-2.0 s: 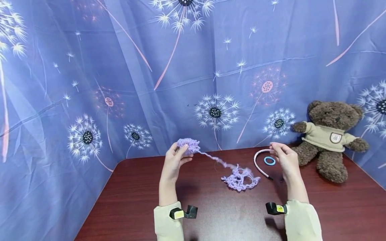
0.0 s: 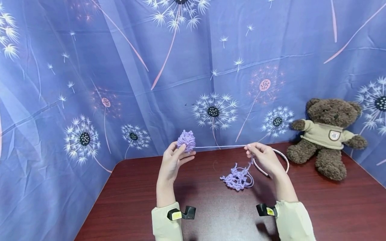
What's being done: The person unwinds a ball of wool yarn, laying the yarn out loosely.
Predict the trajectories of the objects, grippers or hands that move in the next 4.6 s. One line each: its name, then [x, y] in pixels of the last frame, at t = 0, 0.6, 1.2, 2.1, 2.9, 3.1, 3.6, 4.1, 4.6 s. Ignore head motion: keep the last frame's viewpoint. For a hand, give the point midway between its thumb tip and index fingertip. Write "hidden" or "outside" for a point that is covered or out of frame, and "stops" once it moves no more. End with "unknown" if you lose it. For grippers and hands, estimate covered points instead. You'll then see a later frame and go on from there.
purple wool yarn ball: [186, 141] [176, 139] [191, 140] [214, 146] [195, 150] [188, 149] [181, 149] [175, 148] [182, 148]
left hand: [188, 144] [177, 144] [192, 144] [214, 149] [195, 147] [188, 146] [181, 146] [175, 145] [182, 145]
right hand: [248, 147] [259, 144] [246, 147] [220, 158] [245, 144] [252, 141] [264, 140] [269, 140] [260, 141]

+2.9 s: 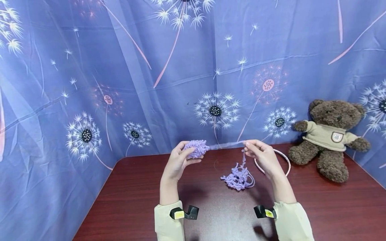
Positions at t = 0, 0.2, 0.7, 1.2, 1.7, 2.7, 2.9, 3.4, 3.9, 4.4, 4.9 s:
purple wool yarn ball: [197, 149] [189, 148] [182, 147] [177, 147] [184, 147] [208, 150] [206, 150] [191, 147] [183, 148] [188, 150] [194, 151]
left hand: [197, 146] [190, 145] [183, 145] [176, 144] [183, 144] [207, 147] [206, 146] [192, 144] [183, 145] [187, 146] [194, 146]
right hand: [247, 144] [255, 141] [266, 141] [271, 140] [263, 142] [225, 152] [221, 156] [231, 149] [250, 143] [259, 141] [244, 144]

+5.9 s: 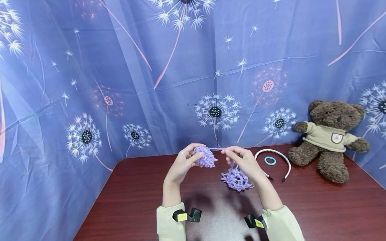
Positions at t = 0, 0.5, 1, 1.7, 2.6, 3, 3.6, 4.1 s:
purple wool yarn ball: [205, 157] [202, 159] [196, 155] [185, 149] [196, 149] [202, 152] [200, 150] [202, 152]
left hand: [206, 151] [205, 153] [202, 151] [190, 147] [201, 148] [208, 151] [205, 148] [208, 151]
right hand: [225, 152] [235, 145] [245, 142] [263, 138] [245, 145] [218, 156] [211, 163] [215, 160]

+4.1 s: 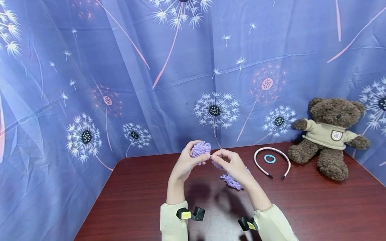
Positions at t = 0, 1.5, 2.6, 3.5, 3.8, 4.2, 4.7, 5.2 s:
purple wool yarn ball: [201, 151] [190, 144] [193, 145] [202, 149] [195, 148] [193, 149] [190, 149] [187, 149]
left hand: [207, 149] [196, 146] [196, 145] [206, 151] [200, 148] [198, 150] [194, 148] [190, 147]
right hand: [214, 159] [250, 140] [250, 141] [232, 146] [243, 141] [254, 139] [265, 137] [274, 136]

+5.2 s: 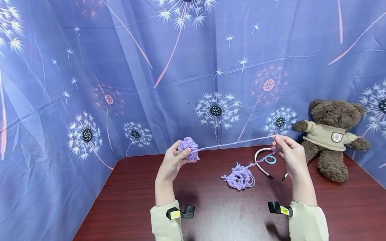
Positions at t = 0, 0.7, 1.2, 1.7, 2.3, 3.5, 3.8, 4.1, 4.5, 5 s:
purple wool yarn ball: [189, 149] [191, 146] [201, 146] [200, 146] [191, 145] [193, 151] [189, 146] [183, 145] [192, 145] [207, 147]
left hand: [192, 146] [195, 147] [203, 148] [204, 147] [194, 145] [196, 150] [191, 146] [184, 144] [192, 144] [208, 147]
right hand: [276, 137] [273, 139] [232, 148] [216, 161] [239, 147] [271, 139] [278, 140] [279, 140] [267, 140] [237, 146]

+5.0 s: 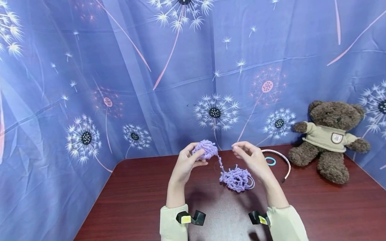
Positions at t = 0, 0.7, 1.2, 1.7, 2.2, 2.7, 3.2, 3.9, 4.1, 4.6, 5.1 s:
purple wool yarn ball: [206, 149] [211, 151] [210, 154] [204, 154] [197, 146] [191, 145] [194, 151] [209, 157] [211, 158] [211, 163] [198, 156]
left hand: [207, 149] [215, 150] [214, 152] [207, 152] [198, 147] [191, 146] [196, 147] [212, 157] [214, 159] [212, 164] [200, 156]
right hand: [236, 148] [222, 153] [225, 152] [243, 145] [242, 147] [246, 146] [256, 142] [257, 140] [259, 139] [281, 136] [289, 136]

